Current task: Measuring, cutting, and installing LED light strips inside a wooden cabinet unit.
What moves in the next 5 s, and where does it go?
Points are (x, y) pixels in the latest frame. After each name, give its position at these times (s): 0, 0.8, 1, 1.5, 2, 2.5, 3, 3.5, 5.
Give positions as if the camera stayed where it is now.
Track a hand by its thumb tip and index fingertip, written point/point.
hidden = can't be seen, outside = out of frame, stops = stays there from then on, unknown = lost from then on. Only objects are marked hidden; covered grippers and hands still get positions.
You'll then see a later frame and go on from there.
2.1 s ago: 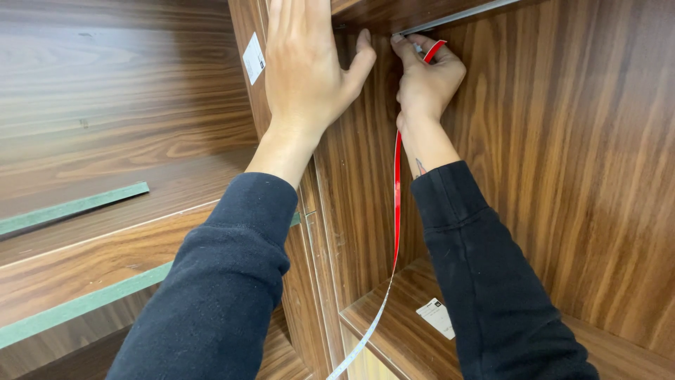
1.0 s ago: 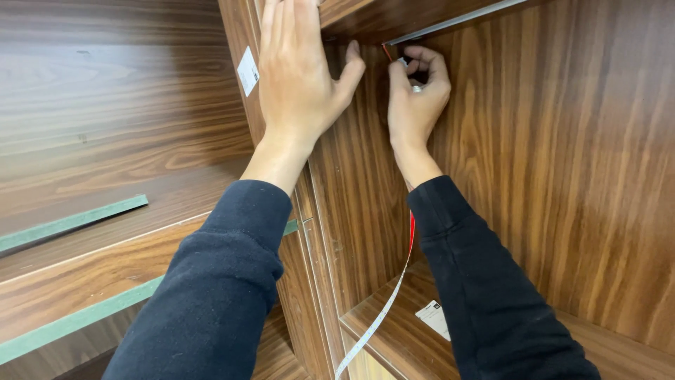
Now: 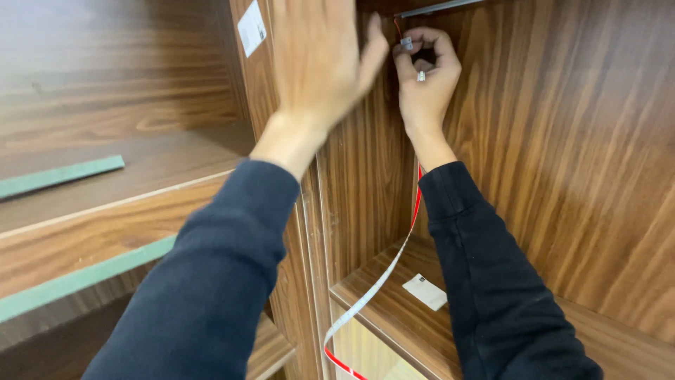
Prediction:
white LED strip with red backing: (406, 243) (460, 237) (469, 244) (464, 242) (443, 246) (437, 239) (442, 231) (425, 227) (432, 230)
right hand: (403, 49)/(406, 40) (416, 72)/(407, 36) (428, 87)/(411, 38) (450, 45)/(425, 54) (426, 47)/(426, 71) (422, 55)/(414, 65) (421, 48)/(419, 61) (422, 48)/(421, 62) (428, 45)/(424, 53)

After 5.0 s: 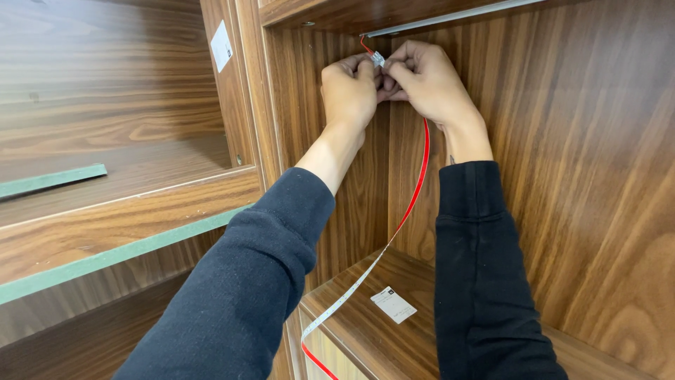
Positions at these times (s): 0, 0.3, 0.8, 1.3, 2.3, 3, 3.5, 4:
left hand: (368, 62)/(381, 59) (368, 64)/(383, 60) (371, 57)/(384, 63) (371, 57)/(384, 62) (372, 55)/(385, 77) (372, 56)/(382, 79) (372, 55)/(382, 81) (371, 61)/(384, 68)

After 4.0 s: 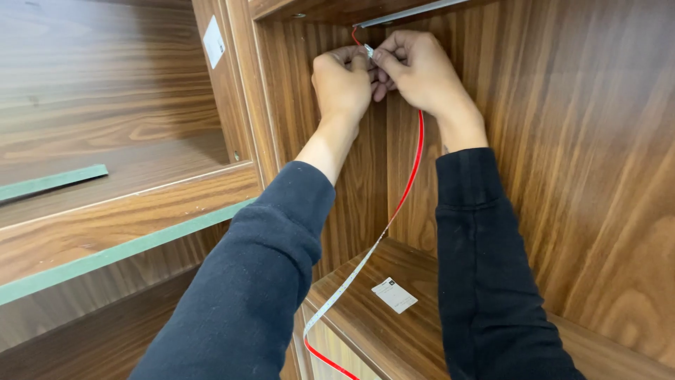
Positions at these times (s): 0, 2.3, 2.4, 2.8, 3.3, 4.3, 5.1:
white LED strip with red backing: (383, 234) outside outside outside outside (361, 263) (362, 264)
small clear connector with red wire: (368, 50) hidden hidden hidden hidden (400, 65) (382, 62)
right hand: (373, 51)/(376, 67) outside/(647, 325) (650, 352)/(615, 327) outside outside (421, 85)/(413, 84) (394, 75)/(387, 77)

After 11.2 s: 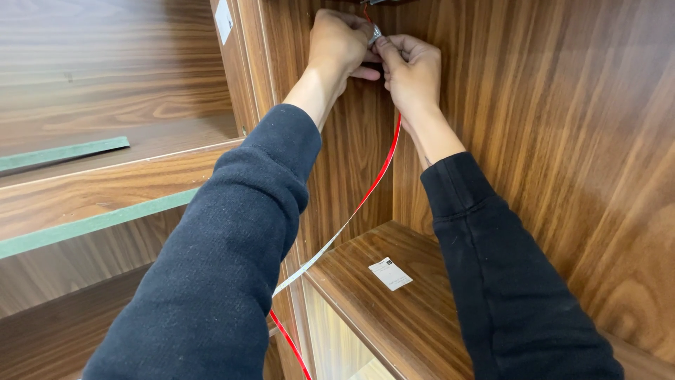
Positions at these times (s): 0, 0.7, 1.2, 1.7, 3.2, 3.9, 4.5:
white LED strip with red backing: (347, 224) (349, 223) (346, 222) (352, 222) (361, 217) (362, 218) (360, 209)
left hand: (373, 25)/(373, 27) (372, 27)/(373, 33) (371, 30)/(375, 34) (372, 16)/(375, 33) (373, 23)/(375, 32) (371, 22)/(369, 38) (371, 25)/(368, 47)

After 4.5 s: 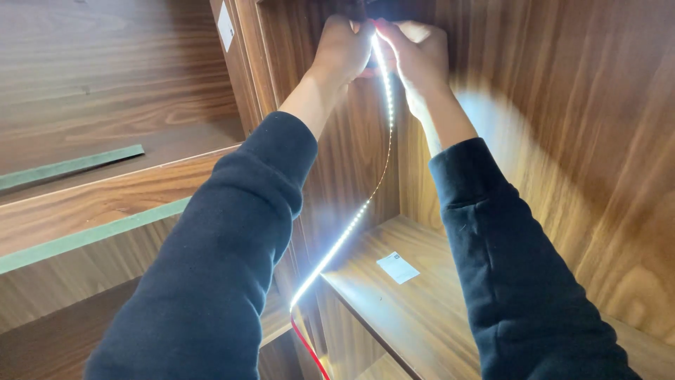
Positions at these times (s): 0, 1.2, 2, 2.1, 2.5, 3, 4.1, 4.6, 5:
left hand: (370, 22)/(368, 44) (373, 21)/(373, 40) (370, 25)/(367, 48) (371, 25)/(375, 38) (359, 35)/(353, 55) (370, 32)/(361, 50) (372, 11)/(361, 29) (362, 30)/(350, 25) (367, 28)/(365, 51)
right hand: (377, 21)/(377, 40) (377, 24)/(372, 29) (374, 30)/(371, 30) (376, 28)/(371, 30) (369, 27)/(370, 34) (384, 26)/(384, 40) (381, 30)/(380, 34) (376, 31)/(380, 41) (375, 37)/(376, 53)

